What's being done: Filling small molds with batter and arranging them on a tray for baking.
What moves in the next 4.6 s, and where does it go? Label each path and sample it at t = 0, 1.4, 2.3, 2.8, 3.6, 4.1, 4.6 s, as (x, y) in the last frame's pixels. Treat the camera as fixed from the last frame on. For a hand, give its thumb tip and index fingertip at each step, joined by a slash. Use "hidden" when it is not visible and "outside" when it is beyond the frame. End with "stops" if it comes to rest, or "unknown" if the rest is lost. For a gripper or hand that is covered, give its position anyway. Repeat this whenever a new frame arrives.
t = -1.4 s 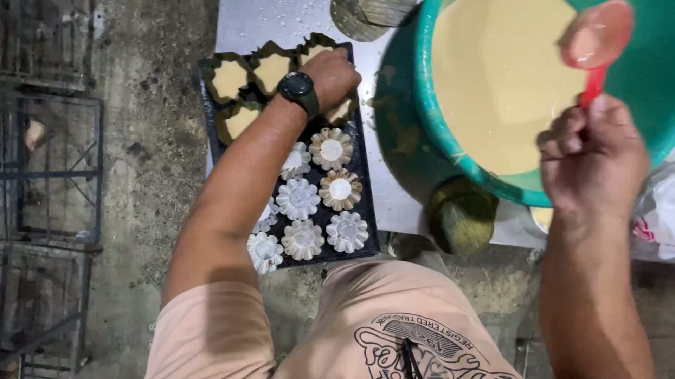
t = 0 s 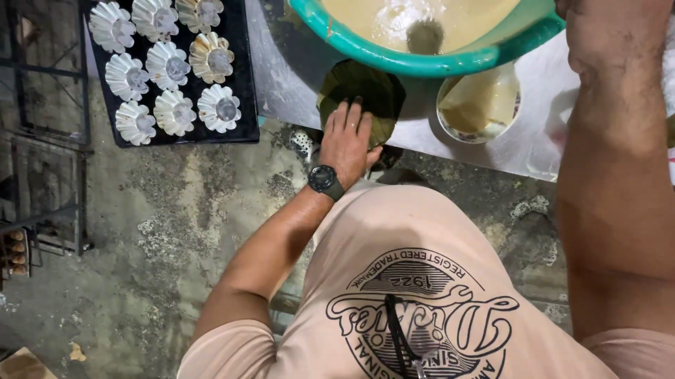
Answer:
round banana leaf liner: (361, 102) (391, 106) (367, 107) (365, 90) (190, 74) (155, 19) (161, 40)
left hand: (378, 151)/(369, 112) (397, 150)/(406, 132) (374, 146)/(375, 127) (351, 99)/(350, 92) (184, 85)/(134, 60) (180, 51)/(152, 2) (198, 64)/(166, 30)
right hand: outside/(570, 5) outside outside/(566, 14) outside outside outside outside

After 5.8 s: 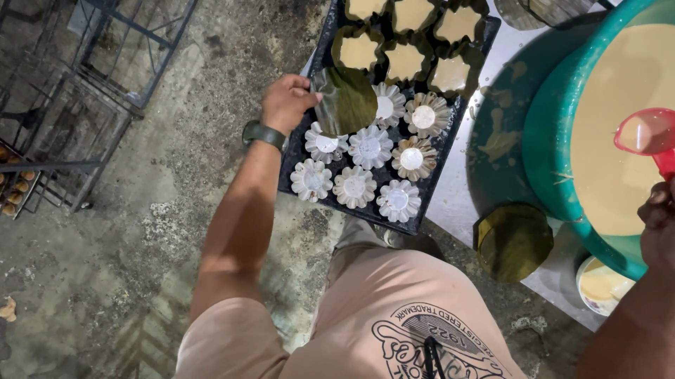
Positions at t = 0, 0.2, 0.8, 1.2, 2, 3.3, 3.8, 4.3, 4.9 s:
red plastic measuring scoop: (650, 136) (647, 137) (647, 136) (648, 142) (616, 129) (568, 107) (373, 81) (366, 30) outside
round banana leaf liner: (344, 100) (342, 100) (343, 100) (342, 96) (331, 97) (333, 100) (339, 100) (330, 64) (330, 64)
left hand: (319, 95)/(309, 84) (319, 93)/(310, 81) (338, 108)/(339, 90) (338, 110)/(350, 95) (335, 115)/(346, 109) (337, 128)/(323, 101) (363, 117)/(333, 56) (261, 147)/(210, 138) (302, 257)/(301, 255)
right hand: outside/(662, 198) (672, 188)/(660, 196) (672, 189)/(661, 198) (674, 191)/(662, 200) (650, 159)/(642, 170) (604, 134)/(593, 136) (409, 101)/(406, 91) (412, 68)/(404, 55) (602, 9)/(591, 26)

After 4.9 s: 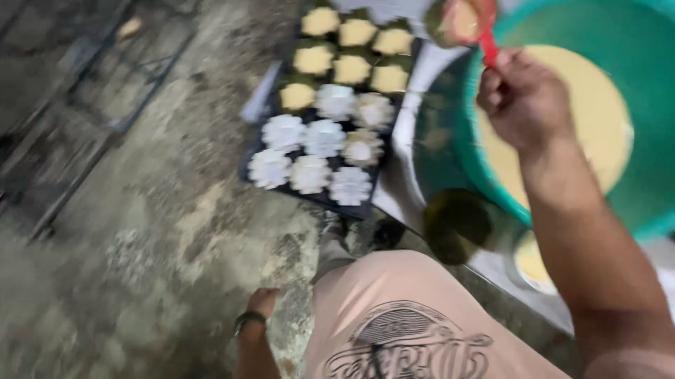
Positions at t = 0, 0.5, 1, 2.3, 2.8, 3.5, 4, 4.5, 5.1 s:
red plastic measuring scoop: (471, 23) (486, 119) (429, 86) (355, 59) hidden hidden (596, 141) (591, 159) hidden
round banana leaf liner: hidden hidden hidden hidden (441, 220) (445, 221) (407, 169) (433, 188) (440, 223)
left hand: (276, 291)/(275, 290) (263, 272)/(258, 278) (263, 264)/(262, 257) (240, 228)/(234, 235) (416, 253)/(426, 225) (431, 222)/(430, 217) (385, 166)/(379, 164) (421, 211)/(422, 211) (427, 259)/(434, 238)
right hand: (499, 62)/(495, 74) (511, 126)/(506, 127) (458, 104)/(454, 112) (385, 88)/(383, 98) (597, 173)/(590, 185) (633, 183)/(626, 202) (627, 170)/(622, 177) (621, 183)/(617, 192) (607, 189)/(604, 208)

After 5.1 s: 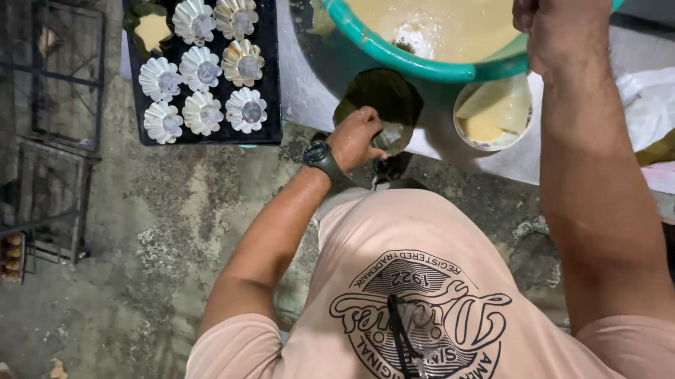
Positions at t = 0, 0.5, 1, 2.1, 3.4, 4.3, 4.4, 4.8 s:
round banana leaf liner: (376, 112) (372, 109) (373, 108) outside (156, 18) (154, 10) (153, 11) (165, 21)
left hand: (382, 157)/(381, 131) (375, 147)/(374, 124) (369, 130)/(368, 125) (191, 40)/(193, 19) (200, 47)/(206, 35) (191, 48)/(198, 37) (191, 48)/(198, 39) (205, 50)/(202, 50)
right hand: outside outside/(543, 11) unknown

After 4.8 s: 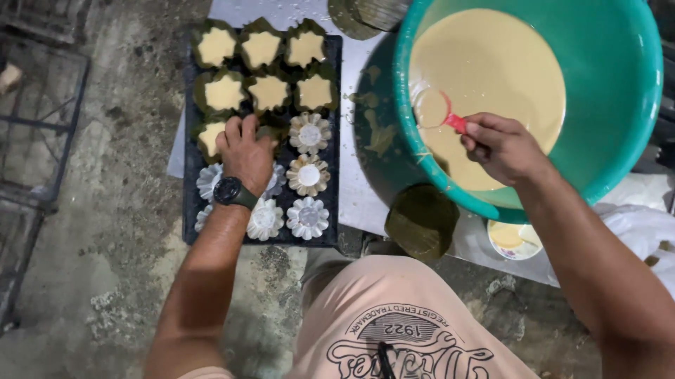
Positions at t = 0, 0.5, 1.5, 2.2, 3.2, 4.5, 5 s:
red plastic measuring scoop: (437, 111) (305, 115) (248, 92) (250, 100) hidden (574, 69) (564, 70)
round banana leaf liner: hidden hidden hidden hidden (441, 249) (313, 117) (317, 128)
left hand: (271, 146)/(265, 143) (301, 149)/(252, 108) (242, 188)/(169, 178) (230, 247)/(154, 257) (422, 271)/(420, 237) (298, 146)/(321, 126) (335, 154)/(327, 126)
right hand: (471, 127)/(461, 129) (346, 122)/(345, 121) (316, 112)/(288, 100) (302, 126)/(279, 107) (616, 113)/(611, 138) (597, 123)/(589, 131) (587, 114)/(579, 127)

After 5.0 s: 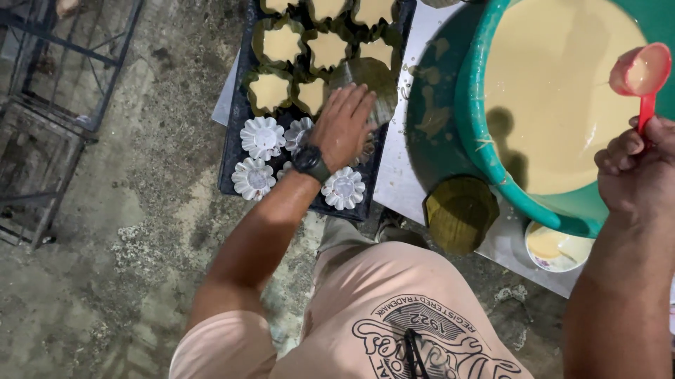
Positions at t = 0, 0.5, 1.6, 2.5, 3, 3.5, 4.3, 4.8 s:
red plastic measuring scoop: (643, 76) (589, 87) (474, 121) (387, 102) (406, 81) (406, 71) (382, 53) hidden
round banana leaf liner: (363, 92) (369, 94) (367, 107) (368, 111) (371, 103) stops
left hand: (372, 124)/(370, 94) (361, 116)/(374, 100) (347, 122)/(355, 118) (372, 133)/(354, 67) (341, 137)/(276, 79) (294, 156)/(213, 123) (305, 192)/(238, 178) (449, 253)/(462, 216)
right hand: (655, 129)/(642, 142) (621, 119)/(615, 119) (503, 130)/(495, 135) (424, 135)/(417, 118) (465, 136)/(450, 112) (462, 117)/(451, 100) (405, 81)/(409, 90) unknown

